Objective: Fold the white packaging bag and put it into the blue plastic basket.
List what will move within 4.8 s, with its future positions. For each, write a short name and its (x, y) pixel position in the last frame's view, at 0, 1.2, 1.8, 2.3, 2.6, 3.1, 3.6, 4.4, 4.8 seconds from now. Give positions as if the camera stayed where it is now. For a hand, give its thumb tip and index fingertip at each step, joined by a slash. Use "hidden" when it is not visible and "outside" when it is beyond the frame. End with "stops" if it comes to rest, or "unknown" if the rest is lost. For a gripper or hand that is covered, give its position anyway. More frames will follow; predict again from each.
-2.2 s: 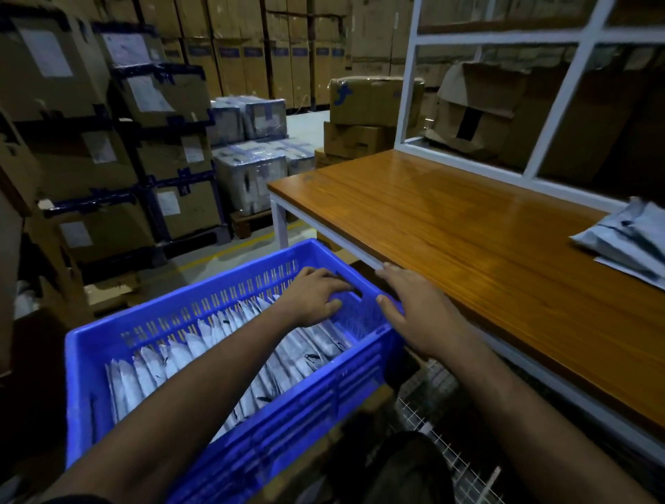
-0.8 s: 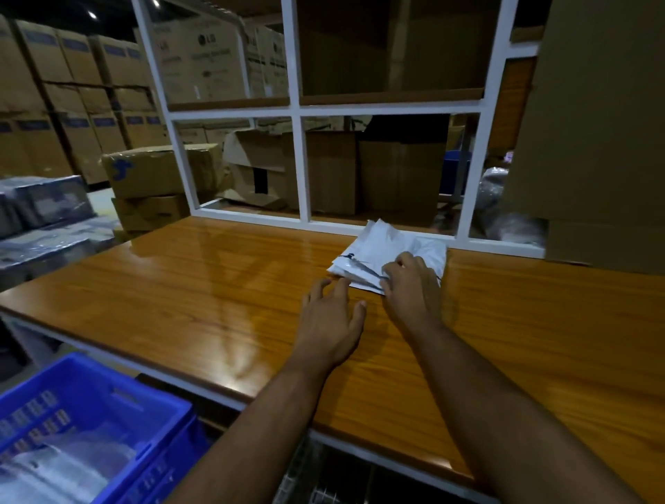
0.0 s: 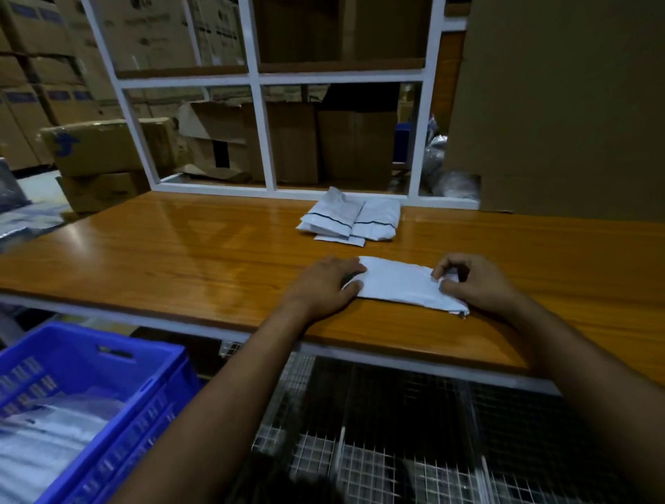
left hand: (361, 278)/(364, 262) (340, 280)/(340, 259) (346, 272)/(344, 255) (369, 273)/(364, 255) (370, 277)/(361, 256) (369, 277)/(361, 257) (377, 276)/(359, 257) (366, 267)/(355, 255) (365, 272)/(354, 255)
right hand: (442, 286)/(436, 281) (363, 276)/(368, 255) (393, 261)/(392, 254) (390, 276)/(394, 258) (425, 266)/(435, 256) (389, 274)/(393, 257) (427, 272)/(430, 258) (425, 273)/(434, 259) (372, 273)/(369, 260)

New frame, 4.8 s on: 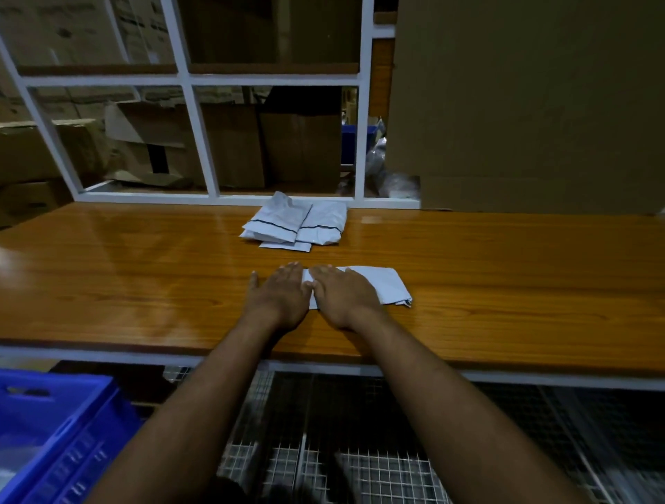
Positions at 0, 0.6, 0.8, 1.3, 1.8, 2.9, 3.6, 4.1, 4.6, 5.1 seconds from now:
white packaging bag: (351, 287) (345, 288) (345, 287) (337, 342) (349, 298) (341, 297) (341, 299) (269, 333) (37, 404) outside
left hand: (309, 278)/(299, 261) (309, 280)/(300, 262) (312, 281)/(303, 251) (278, 352)/(297, 319) (311, 286)/(289, 269) (313, 288)/(295, 265) (332, 298)/(289, 272) (285, 375)/(282, 313) (16, 412)/(62, 379) outside
right hand: (315, 279)/(313, 266) (369, 273)/(373, 259) (373, 275)/(377, 257) (401, 388)/(364, 313) (396, 294)/(411, 285) (353, 285)/(359, 262) (354, 302)/(367, 269) (324, 310)/(318, 306) (148, 348)/(137, 346) (33, 441)/(41, 411)

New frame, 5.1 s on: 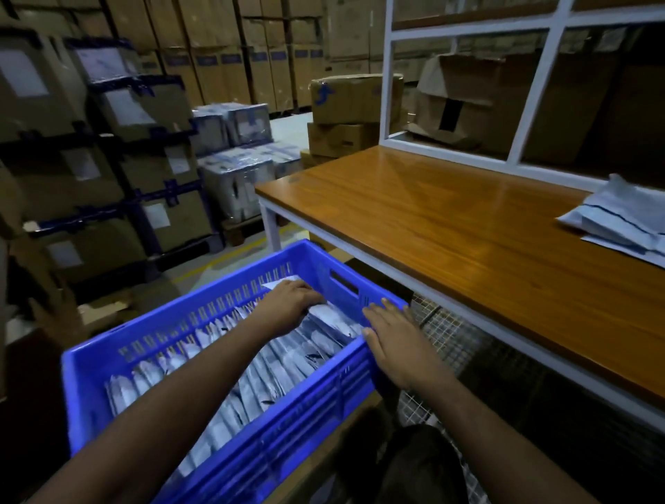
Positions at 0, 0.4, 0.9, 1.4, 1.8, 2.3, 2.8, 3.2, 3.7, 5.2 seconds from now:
white packaging bag: (315, 308) (322, 317) (321, 326) (309, 336) (309, 329) (311, 323) (314, 316) (313, 329) (317, 328) hidden
left hand: (300, 307)/(323, 302) (320, 315)/(335, 314) (346, 327)/(338, 315) (334, 342)/(318, 325) (324, 323)/(317, 328) (305, 342)/(314, 319) (306, 331)/(311, 317) (320, 325)/(319, 320) (340, 309)/(344, 292) outside
right hand: (366, 326)/(365, 305) (370, 330)/(365, 309) (370, 328)/(364, 308) (371, 329)/(365, 311) (371, 329)/(365, 311) (371, 329)/(365, 311) (371, 330)/(364, 314) (371, 331)/(365, 318) (402, 303)/(397, 269) outside

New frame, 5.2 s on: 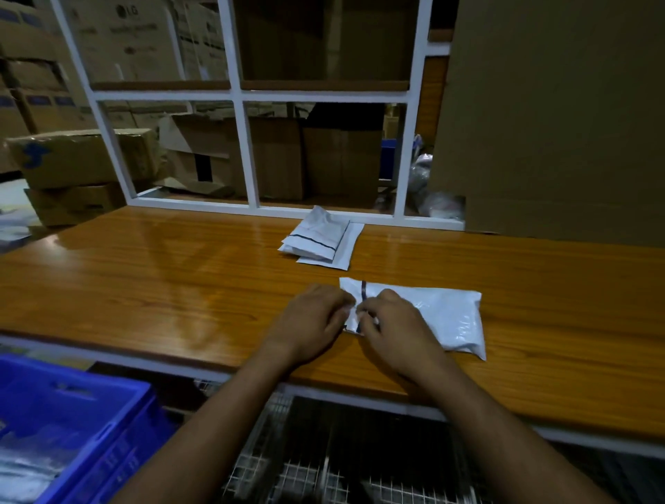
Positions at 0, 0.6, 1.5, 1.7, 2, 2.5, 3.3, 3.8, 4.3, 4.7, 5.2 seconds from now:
left hand: (348, 306)/(354, 297) (346, 310)/(343, 290) (351, 304)/(353, 283) (355, 304)/(356, 283) (359, 310)/(359, 286) (358, 288)/(358, 266) (390, 302)/(387, 287) (399, 305)/(393, 287) (403, 313)/(394, 287) (380, 308)/(380, 288) (386, 306)/(375, 283)
right hand: (361, 308)/(358, 308) (357, 311)/(360, 286) (381, 304)/(382, 284) (378, 308)/(380, 285) (379, 310)/(379, 286) (399, 315)/(400, 290) (423, 309)/(414, 292) (422, 316)/(422, 292) (459, 314)/(460, 293) (413, 315)/(404, 296) (454, 311)/(446, 291)

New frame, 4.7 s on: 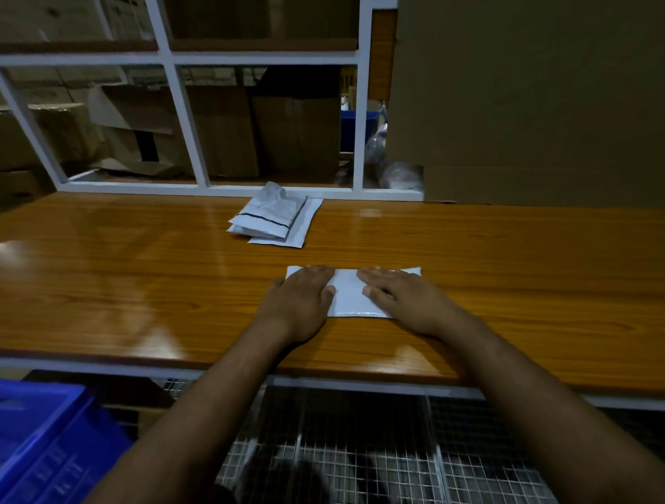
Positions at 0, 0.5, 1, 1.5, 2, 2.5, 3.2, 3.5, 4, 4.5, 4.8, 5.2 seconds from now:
white packaging bag with black stripe: (355, 292) (362, 293) (357, 292) (366, 294) (360, 291) (356, 292) (358, 361) (352, 304) (349, 306) (348, 307) (343, 307) (341, 306)
left hand: (332, 284)/(333, 264) (338, 282)/(328, 258) (386, 291)/(358, 263) (344, 265)/(324, 241) (315, 281)/(313, 259) (316, 285)/(315, 262) (260, 364)/(289, 340) (289, 297)/(270, 271) (309, 288)/(315, 276) (307, 294)/(298, 270) (308, 295)/(296, 271) (306, 293)/(274, 266)
right hand: (364, 289)/(357, 270) (407, 281)/(400, 262) (408, 284)/(402, 261) (403, 278)/(402, 260) (331, 286)/(327, 266) (404, 280)/(402, 261) (434, 368)/(411, 337) (410, 304)/(427, 272) (322, 291)/(323, 279) (342, 294)/(356, 272) (364, 293)/(377, 273) (402, 295)/(407, 272)

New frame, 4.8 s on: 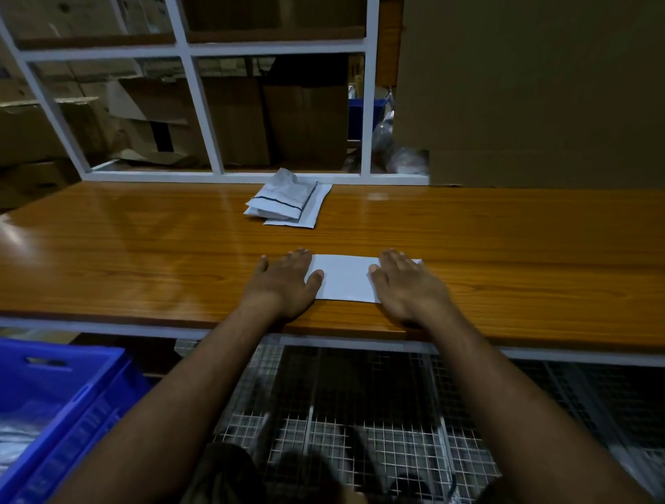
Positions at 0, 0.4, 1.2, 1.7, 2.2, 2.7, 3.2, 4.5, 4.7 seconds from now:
white packaging bag with black stripe: (353, 279) (352, 278) (104, 351) outside (22, 427) (11, 434) hidden hidden hidden
white packaging bag with black stripe: (282, 193) (282, 193) (282, 193) (282, 193) (282, 193) (282, 193) (282, 193) (300, 189) (351, 221)
left hand: (321, 268)/(309, 248) (319, 266)/(290, 243) (48, 375)/(83, 340) outside outside/(35, 412) outside/(22, 384) (142, 278)/(147, 242) (264, 237)/(258, 211) (265, 238)/(260, 214)
right hand: (372, 265)/(384, 249) (408, 267)/(413, 247) (220, 318)/(227, 279) (31, 409)/(27, 371) (24, 420)/(30, 379) (8, 422)/(13, 367) (203, 278)/(205, 232) (317, 204)/(314, 186) (345, 228)/(346, 221)

